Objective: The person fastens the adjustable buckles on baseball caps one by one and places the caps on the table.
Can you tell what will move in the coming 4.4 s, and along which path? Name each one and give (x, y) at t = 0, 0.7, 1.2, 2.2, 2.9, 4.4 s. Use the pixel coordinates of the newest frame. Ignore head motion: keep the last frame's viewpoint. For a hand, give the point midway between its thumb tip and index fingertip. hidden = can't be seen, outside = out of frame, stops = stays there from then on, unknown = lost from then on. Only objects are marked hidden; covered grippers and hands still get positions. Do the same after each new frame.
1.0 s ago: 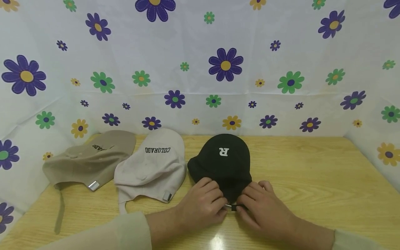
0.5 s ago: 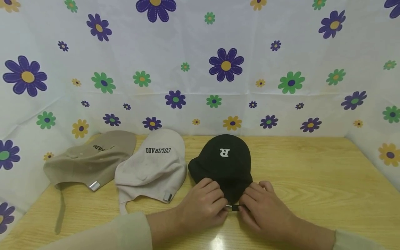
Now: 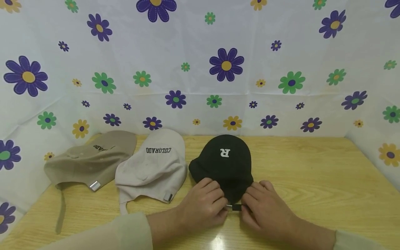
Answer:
right hand: (236, 201) (239, 200) (230, 200) (234, 200) (239, 199) (225, 202)

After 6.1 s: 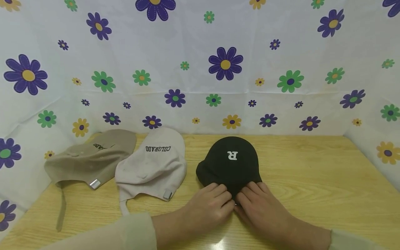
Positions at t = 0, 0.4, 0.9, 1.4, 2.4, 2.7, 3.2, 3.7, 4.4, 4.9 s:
black baseball cap with white R: (230, 165) (234, 166) (237, 165) (246, 166) (273, 164) (279, 165) (288, 166) (301, 165) (331, 161) (343, 161)
left hand: (225, 199) (226, 200) (227, 204) (222, 202) (203, 201) (197, 200) (186, 199) (174, 195) (154, 191) (151, 189)
right hand: (229, 199) (231, 198) (236, 196) (243, 194) (267, 192) (270, 192) (278, 193) (289, 191) (321, 183) (347, 185)

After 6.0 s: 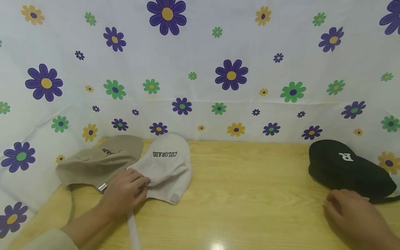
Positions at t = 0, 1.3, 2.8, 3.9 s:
light grey Colorado baseball cap: (162, 170) (166, 172) (176, 173) (185, 173)
left hand: (146, 181) (160, 181) (172, 181) (180, 181)
right hand: (313, 198) (301, 192) (286, 188) (274, 187)

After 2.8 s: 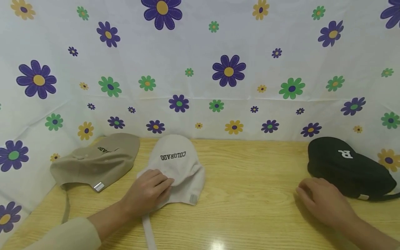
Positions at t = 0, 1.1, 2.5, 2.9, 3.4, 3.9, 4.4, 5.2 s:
light grey Colorado baseball cap: (173, 172) (182, 172) (192, 173) (198, 174) (208, 175) (213, 177) (222, 177) (222, 177)
left hand: (168, 180) (177, 179) (186, 181) (192, 182) (203, 184) (210, 186) (217, 186) (216, 190)
right hand: (285, 187) (272, 185) (266, 187) (261, 188) (251, 189) (242, 192) (236, 196) (234, 201)

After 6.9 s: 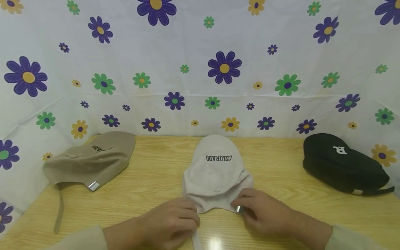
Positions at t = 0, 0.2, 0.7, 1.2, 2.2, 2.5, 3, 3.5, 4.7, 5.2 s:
left hand: (187, 225) (186, 224) (191, 217) (187, 210) (197, 203) (198, 205) (195, 209) (194, 211) (212, 208) (212, 208)

